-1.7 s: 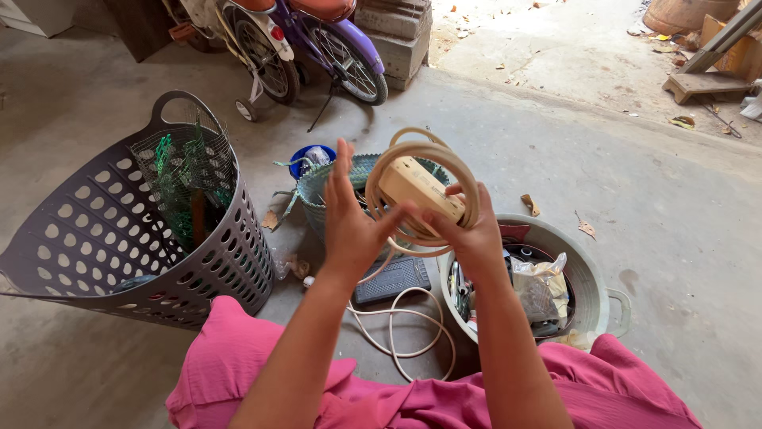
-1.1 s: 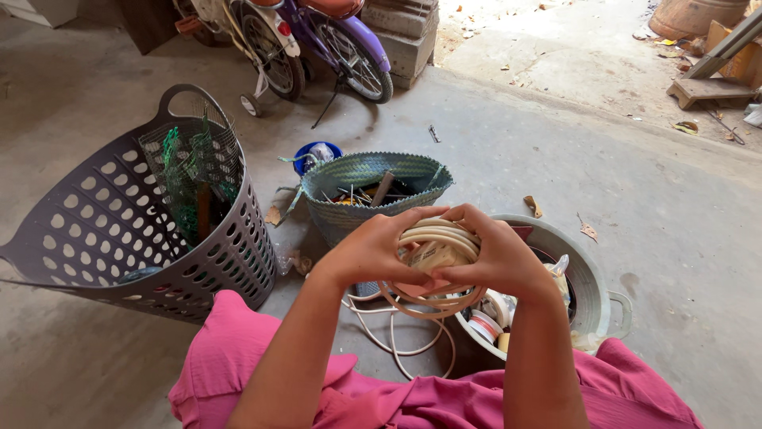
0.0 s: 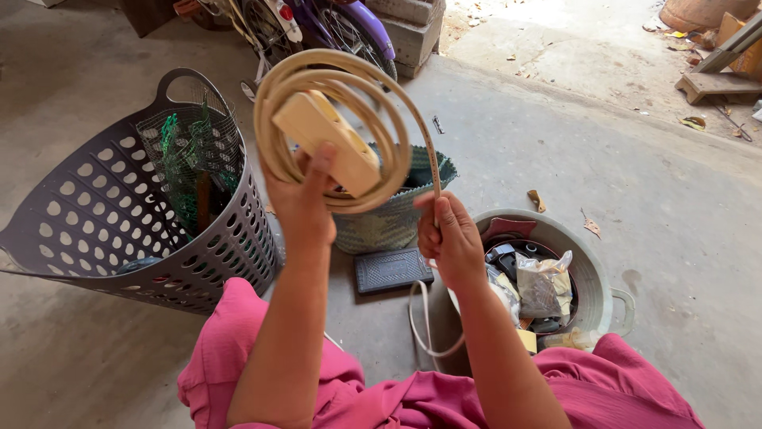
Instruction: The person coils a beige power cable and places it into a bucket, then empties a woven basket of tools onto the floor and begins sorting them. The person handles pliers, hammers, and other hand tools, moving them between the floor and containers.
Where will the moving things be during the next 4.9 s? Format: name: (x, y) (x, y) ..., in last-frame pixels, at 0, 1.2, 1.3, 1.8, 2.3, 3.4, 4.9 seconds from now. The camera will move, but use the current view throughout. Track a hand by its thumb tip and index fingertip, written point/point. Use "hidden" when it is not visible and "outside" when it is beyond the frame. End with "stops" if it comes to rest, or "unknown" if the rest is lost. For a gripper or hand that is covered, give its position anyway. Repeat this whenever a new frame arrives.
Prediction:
beige extension cord with power strip: (329, 141) (418, 187) (415, 184) (421, 187) (426, 195) (398, 200) (424, 177)
left hand: (329, 148)/(281, 115) (420, 185)/(370, 127) (419, 182)/(367, 127) (421, 196)/(379, 133) (431, 221)/(363, 123) (396, 184)/(383, 154) (392, 181)/(392, 159)
right hand: (447, 205)/(423, 210) (522, 232)/(465, 171) (529, 237)/(462, 169) (448, 210)/(446, 173) (425, 220)/(446, 177) (462, 215)/(472, 168) (426, 220)/(455, 178)

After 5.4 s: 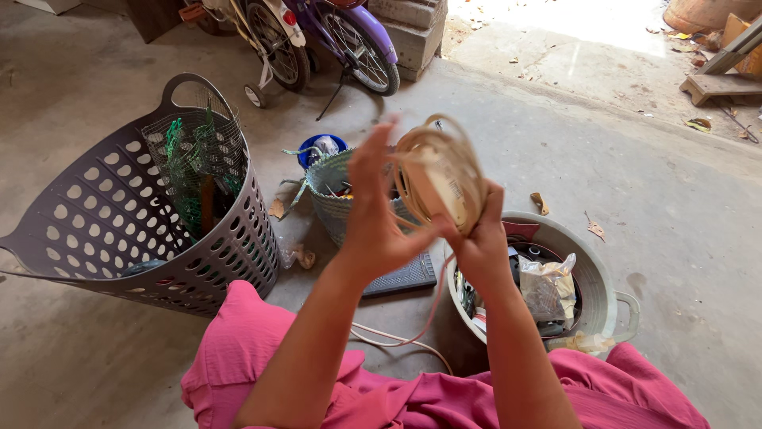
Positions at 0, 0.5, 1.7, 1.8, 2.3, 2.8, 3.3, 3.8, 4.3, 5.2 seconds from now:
beige extension cord with power strip: (437, 185) (421, 262) (363, 146) (373, 148) (414, 172) (433, 188) (432, 196) (445, 276) (441, 238) (379, 194)
left hand: (452, 223)/(385, 127) (420, 283)/(435, 211) (357, 154)/(322, 126) (366, 154)/(333, 130) (408, 176)/(379, 138) (426, 199)/(398, 159) (441, 224)/(409, 136) (432, 302)/(451, 238) (438, 260)/(453, 195) (381, 200)/(363, 138)
right hand: (436, 213)/(468, 180) (445, 283)/(429, 230) (475, 195)/(462, 198) (479, 197)/(455, 194) (466, 200)/(461, 179) (466, 203)/(458, 171) (433, 232)/(453, 193) (455, 301)/(440, 262) (440, 266)/(462, 190) (502, 187)/(479, 184)

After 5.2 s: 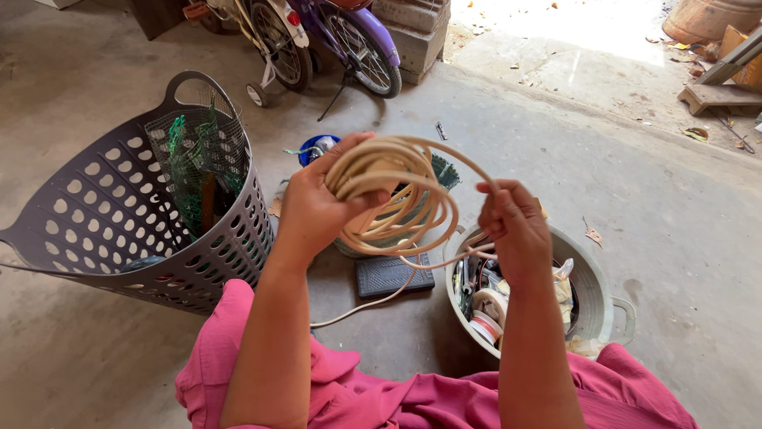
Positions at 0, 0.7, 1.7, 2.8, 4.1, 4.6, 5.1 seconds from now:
beige extension cord with power strip: (383, 193) (281, 140) (428, 190) (443, 193) (451, 248) (389, 167) (394, 195)
left hand: (387, 199)/(370, 138) (263, 136)/(236, 116) (423, 184)/(393, 143) (440, 222)/(386, 130) (439, 272)/(446, 220) (384, 192)/(352, 135) (375, 214)/(357, 152)
right hand: (505, 190)/(482, 187) (436, 233)/(429, 239) (477, 204)/(476, 183) (450, 215)/(477, 183) (454, 269)/(468, 198) (446, 225)/(458, 171) (409, 244)/(409, 206)

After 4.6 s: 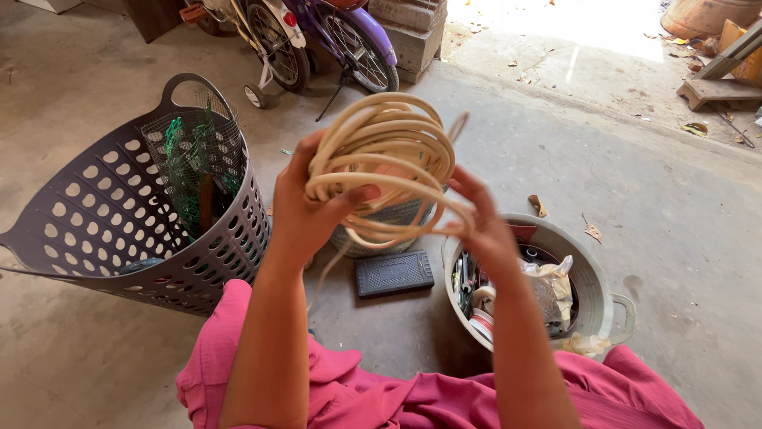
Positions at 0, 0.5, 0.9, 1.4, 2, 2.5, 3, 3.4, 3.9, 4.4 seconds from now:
beige extension cord with power strip: (383, 167) (390, 195) (394, 203) (355, 168) (298, 139) (357, 169) (411, 194) (425, 198) (453, 203) (425, 266)
left hand: (377, 192)/(345, 136) (369, 214)/(351, 152) (367, 218)/(359, 155) (350, 180)/(317, 140) (310, 158)/(267, 129) (358, 180)/(322, 146) (402, 203)/(378, 168) (415, 207)/(400, 173) (434, 216)/(415, 165) (423, 292)/(453, 198)
right hand: (442, 224)/(453, 170) (406, 244)/(406, 206) (442, 210)/(444, 188) (577, 195)/(601, 157) (494, 211)/(498, 194) (420, 224)/(412, 233) (525, 206)/(481, 185) (459, 213)/(456, 190) (451, 223)/(480, 173) (429, 290)/(428, 229)

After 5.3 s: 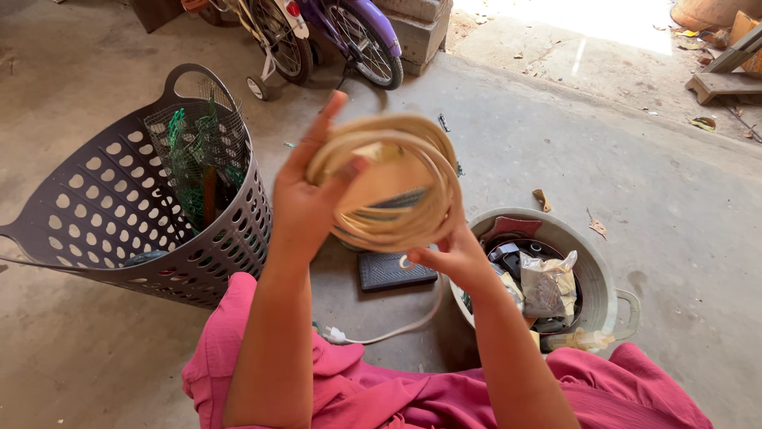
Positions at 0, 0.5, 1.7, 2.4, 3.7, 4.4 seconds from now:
beige extension cord with power strip: (383, 181) (378, 170) (476, 188) (436, 233) (425, 182) (462, 195)
left hand: (365, 161)/(337, 101) (355, 159)/(339, 107) (449, 207)/(434, 154) (424, 250)/(426, 189) (405, 179)/(383, 142) (426, 194)/(413, 160)
right hand: (412, 255)/(428, 185) (459, 236)/(462, 183) (484, 206)/(537, 176) (446, 246)/(475, 186) (461, 205)/(457, 186) (468, 211)/(508, 174)

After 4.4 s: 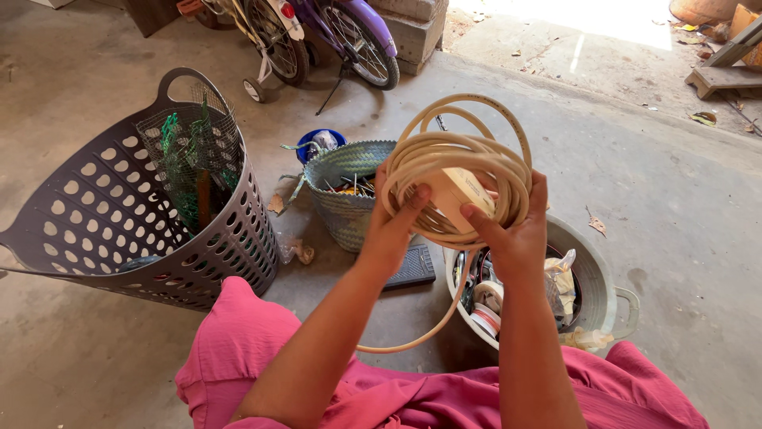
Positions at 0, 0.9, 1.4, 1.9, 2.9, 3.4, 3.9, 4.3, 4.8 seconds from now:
beige extension cord with power strip: (458, 191) (442, 262) (455, 243) (397, 168) (446, 173) (419, 246) (439, 238) (441, 239) (379, 145)
left hand: (422, 190)/(408, 156) (418, 302)/(439, 230) (448, 271)/(466, 206) (386, 186)/(359, 123) (432, 203)/(433, 174) (388, 267)/(411, 201) (423, 259)/(427, 199) (429, 252)/(420, 201) (349, 150)/(341, 126)
right hand: (465, 206)/(505, 169) (451, 279)/(443, 228) (458, 257)/(475, 199) (448, 217)/(502, 151) (445, 212)/(503, 163) (432, 265)/(438, 212) (459, 262)/(450, 204) (460, 247)/(468, 179) (416, 240)/(445, 181)

